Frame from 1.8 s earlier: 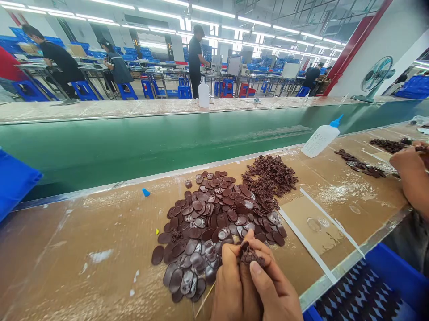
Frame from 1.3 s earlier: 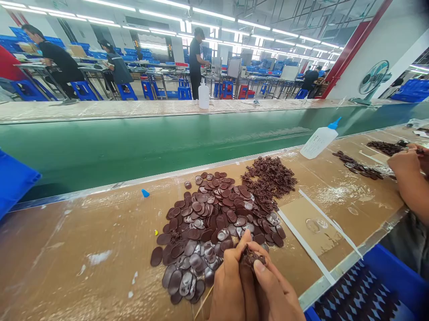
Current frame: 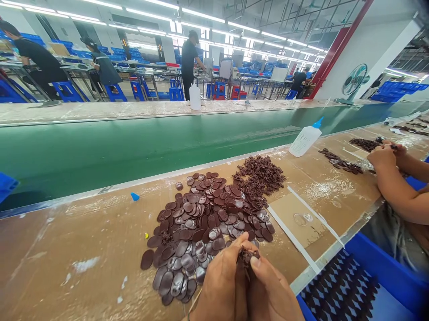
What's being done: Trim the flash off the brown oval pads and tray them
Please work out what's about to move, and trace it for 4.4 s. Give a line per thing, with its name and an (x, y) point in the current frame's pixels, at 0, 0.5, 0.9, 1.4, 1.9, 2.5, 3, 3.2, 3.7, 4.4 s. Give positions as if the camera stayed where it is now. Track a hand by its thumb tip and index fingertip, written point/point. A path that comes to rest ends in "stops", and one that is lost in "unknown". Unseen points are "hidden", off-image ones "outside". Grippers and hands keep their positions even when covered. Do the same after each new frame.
small brown molded figure with oval base: (247, 258) (251, 262) (255, 263) (256, 258) stops
left hand: (242, 265)/(246, 237) (246, 273)/(245, 246) (246, 271)/(246, 249) (245, 270)/(247, 246) (245, 268)/(247, 241) (249, 276)/(246, 241) stops
right hand: (253, 257)/(245, 247) (258, 267)/(248, 255) (264, 266)/(252, 262) (262, 262)/(254, 258) (258, 257)/(250, 250) (256, 256)/(248, 251) stops

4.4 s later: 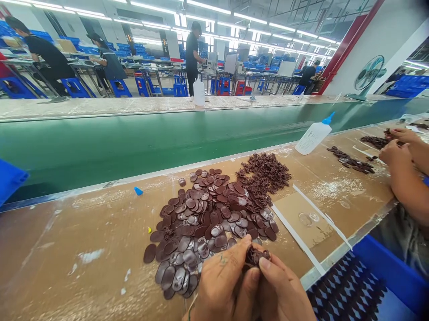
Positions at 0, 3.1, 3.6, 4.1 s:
small brown molded figure with oval base: (256, 256) outside outside outside
right hand: (258, 254)/(249, 248) outside outside (345, 215)/(339, 215)

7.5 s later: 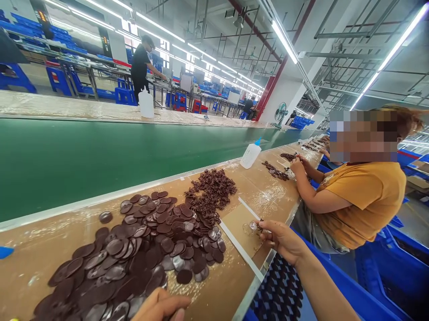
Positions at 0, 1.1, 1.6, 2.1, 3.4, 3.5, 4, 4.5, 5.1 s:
small brown molded figure: (259, 228) (259, 228) (258, 228) (262, 241) hidden hidden (171, 311) (166, 313) (167, 313)
brown oval pad: hidden hidden hidden hidden (166, 292) (163, 291) (158, 299) (161, 306) hidden
right hand: (259, 224)/(256, 225) (257, 222)/(255, 223) (257, 221)/(255, 222) (261, 238)/(263, 247) unknown

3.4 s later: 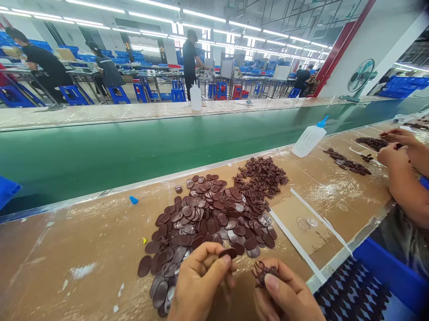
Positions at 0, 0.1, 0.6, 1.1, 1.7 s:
brown oval pad: (228, 254) (226, 252) (223, 257) (225, 263) hidden
left hand: (233, 252)/(226, 258) (236, 255)/(224, 256) (234, 262)/(230, 267) (235, 269)/(233, 270) (232, 274)/(236, 260)

